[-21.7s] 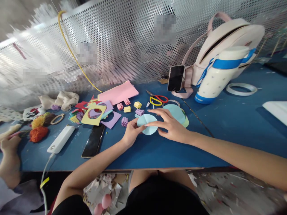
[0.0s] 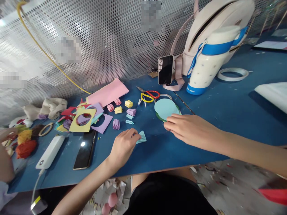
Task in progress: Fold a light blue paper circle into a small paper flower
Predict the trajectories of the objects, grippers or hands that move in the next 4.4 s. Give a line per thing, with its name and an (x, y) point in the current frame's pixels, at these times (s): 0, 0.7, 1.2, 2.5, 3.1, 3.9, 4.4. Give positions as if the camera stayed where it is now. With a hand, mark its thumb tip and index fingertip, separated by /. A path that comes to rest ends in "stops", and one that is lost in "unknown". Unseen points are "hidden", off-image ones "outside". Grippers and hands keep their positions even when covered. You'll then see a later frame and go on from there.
light blue paper circle: (141, 137) (143, 145) (141, 142) (143, 143) (144, 143) (146, 143) (146, 139)
left hand: (133, 137)/(139, 140) (140, 134)/(147, 134) (141, 135)/(142, 132) (142, 137)/(144, 136) (141, 137)/(142, 141) (143, 138)/(143, 141) (144, 135)/(144, 138)
right hand: (173, 127)/(171, 133) (146, 132)/(150, 135) (147, 132)/(151, 136) (145, 131)/(150, 137) (145, 132)/(148, 137) (145, 133)/(149, 138) (148, 132)/(152, 137)

